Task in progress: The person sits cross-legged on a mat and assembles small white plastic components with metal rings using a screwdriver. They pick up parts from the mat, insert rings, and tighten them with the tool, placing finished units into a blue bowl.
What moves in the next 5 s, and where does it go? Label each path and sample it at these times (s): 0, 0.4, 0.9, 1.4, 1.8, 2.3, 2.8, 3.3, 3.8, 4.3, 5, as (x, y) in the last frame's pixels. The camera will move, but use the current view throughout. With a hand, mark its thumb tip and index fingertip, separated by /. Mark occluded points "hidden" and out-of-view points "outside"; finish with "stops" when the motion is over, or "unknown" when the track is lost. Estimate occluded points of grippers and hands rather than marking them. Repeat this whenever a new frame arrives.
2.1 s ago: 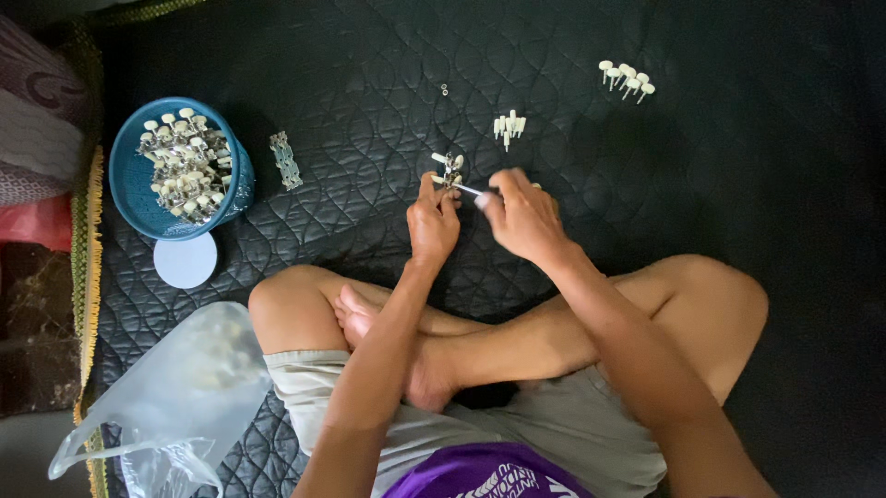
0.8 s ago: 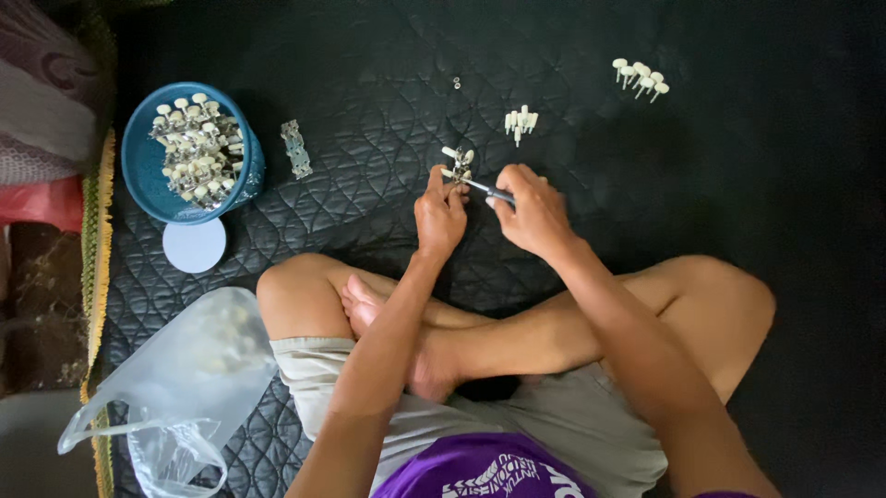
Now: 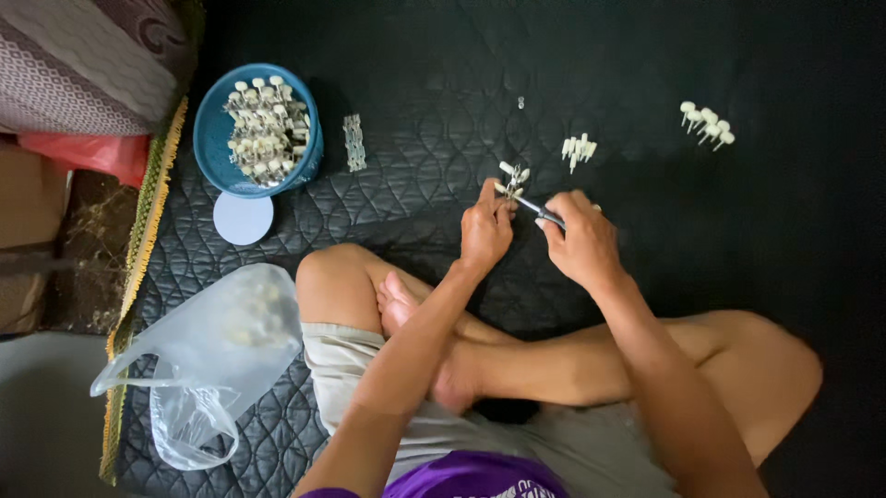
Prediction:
metal guitar tuner plate with white knobs: (512, 185) (515, 184) (511, 188) (514, 189) (514, 186) (516, 187) (492, 179) (500, 185) (503, 184) (492, 184) (484, 188)
black-handled screwdriver: (544, 213) (545, 212) (545, 215) (542, 216) (539, 217) (543, 216) (553, 224) (539, 232) (543, 239) (540, 239) (547, 240)
left hand: (504, 208)/(496, 179) (507, 205)/(505, 179) (507, 207)/(499, 176) (509, 208)/(501, 177) (510, 208)/(500, 174) (512, 205)/(504, 175) (498, 191)/(493, 174) (496, 184)/(504, 180) (503, 181)/(511, 175) (489, 186)/(498, 173) (488, 203)/(489, 180)
right hand: (541, 223)/(550, 209) (541, 220)/(550, 214) (545, 225)/(547, 215) (541, 227)/(540, 215) (542, 223)/(536, 218) (540, 220)/(542, 207) (554, 236)/(554, 224) (539, 239)/(544, 233) (544, 231)/(548, 225) (546, 238)/(548, 226) (743, 156)/(745, 144)

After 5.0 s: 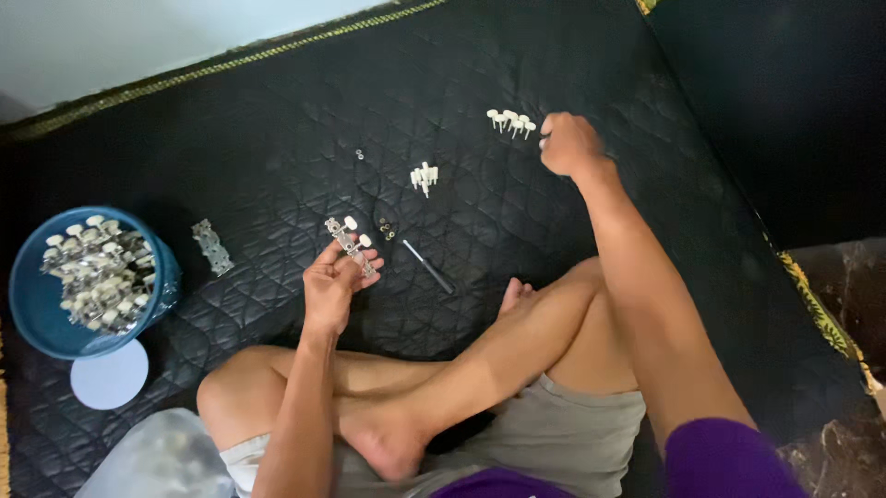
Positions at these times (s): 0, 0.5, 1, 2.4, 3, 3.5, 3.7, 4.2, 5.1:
metal guitar tuner plate with white knobs: (350, 245) (344, 218) (348, 218) (361, 227) (365, 224) (369, 221) (370, 223) (377, 238) (367, 222)
white tuning peg with metal shaft: (529, 129) (529, 129) (527, 127) (388, 233) (390, 249) (391, 239) (393, 242) (394, 255) (388, 244)
left hand: (360, 257)/(353, 235) (362, 227)/(349, 212) (359, 225)/(350, 208) (362, 225)/(369, 220) (364, 223)/(373, 217) (365, 219)/(372, 212) (368, 223)/(376, 220) (375, 235)/(383, 237) (373, 234)/(366, 215)
right hand: (544, 141)/(542, 132) (529, 137)/(534, 125) (525, 133)/(528, 125) (393, 232)/(383, 230) (392, 247)/(382, 247) (391, 236)/(383, 238) (394, 240)/(388, 244) (398, 253)/(383, 256) (390, 242)/(376, 240)

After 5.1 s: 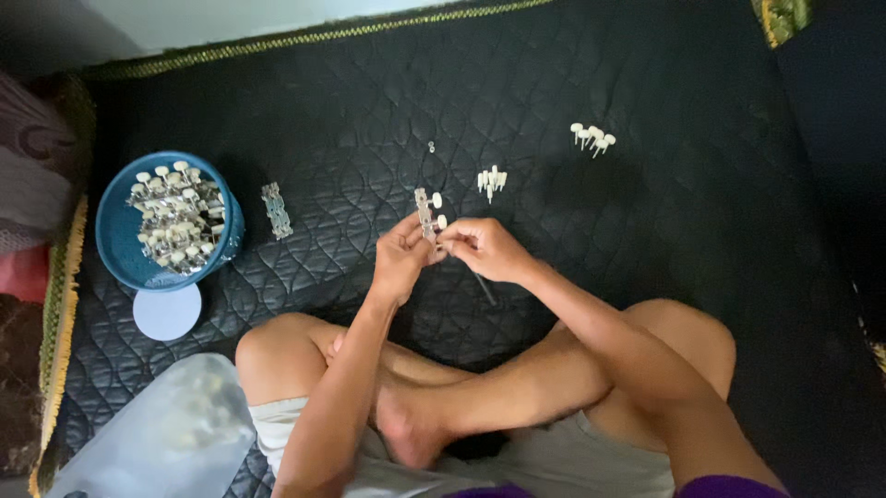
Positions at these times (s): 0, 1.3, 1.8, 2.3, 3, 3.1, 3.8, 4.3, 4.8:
metal guitar tuner plate with white knobs: (428, 220) (432, 215) (432, 210) (430, 200) (430, 212) stops
white tuning peg with metal shaft: (444, 246) (451, 238) (448, 234) (450, 225) (448, 230) stops
left hand: (432, 233)/(428, 212) (442, 229)/(430, 205) (444, 225)/(432, 202) (442, 215)/(429, 192) (442, 229)/(431, 203) (441, 229)/(430, 202) (445, 227)/(435, 201) (444, 231)/(440, 208) (447, 222)/(443, 201)
right hand: (447, 245)/(434, 240) (452, 243)/(446, 233) (450, 238)/(445, 231) (456, 224)/(452, 229) (456, 237)/(444, 221) (452, 236)/(440, 221) (455, 229)/(451, 214) (458, 233)/(449, 231) (454, 235)/(451, 235)

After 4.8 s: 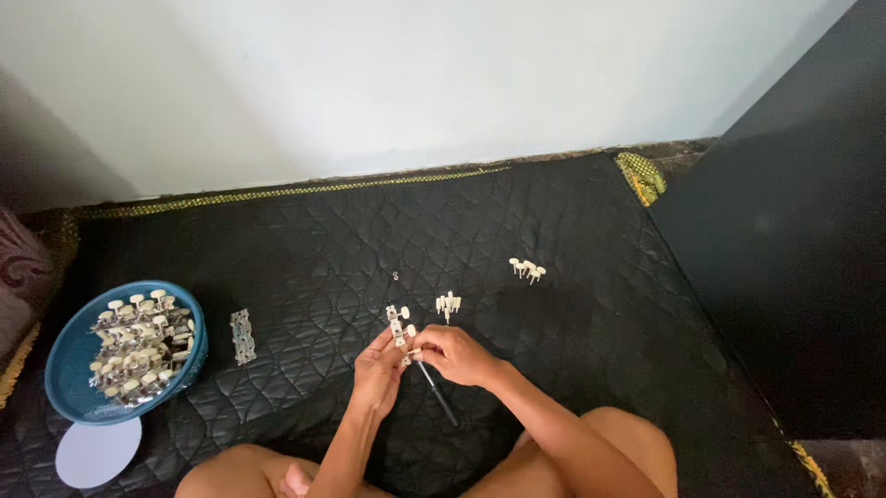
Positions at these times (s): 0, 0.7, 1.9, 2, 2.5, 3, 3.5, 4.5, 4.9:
white tuning peg with metal shaft: (414, 353) (414, 357) (408, 359) (408, 360) (406, 365) (401, 370) stops
left hand: (408, 342)/(405, 323) (411, 348)/(399, 324) (401, 347)/(396, 322) (402, 348)/(397, 323) (401, 357)/(398, 327) (399, 359)/(398, 333) stops
right hand: (415, 353)/(412, 353) (415, 353)/(409, 347) (418, 359)/(403, 359) (417, 358)/(400, 358) (413, 365)/(404, 363) (404, 372)/(402, 378) (406, 368)/(396, 363) (405, 368)/(405, 364) (398, 361)/(406, 366)

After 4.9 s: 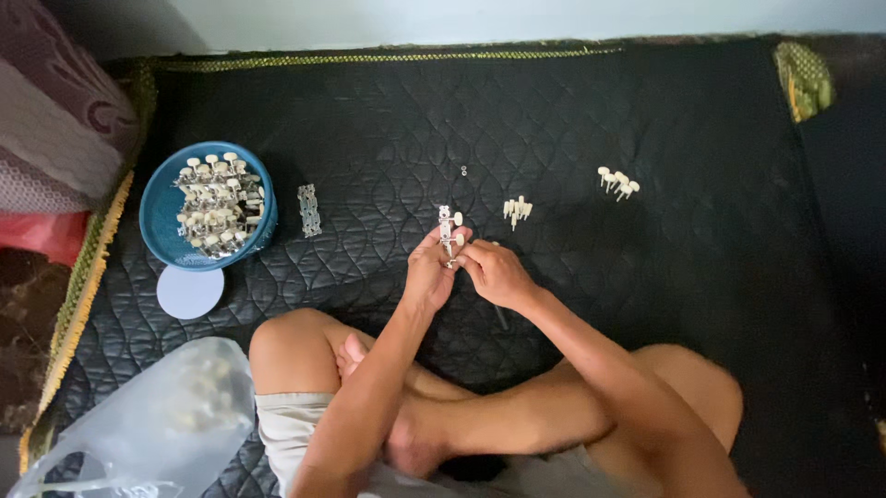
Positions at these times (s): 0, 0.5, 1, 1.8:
right hand: (459, 258)/(465, 264) (463, 256)/(469, 260) (464, 255)/(473, 241) (461, 257)/(463, 239)

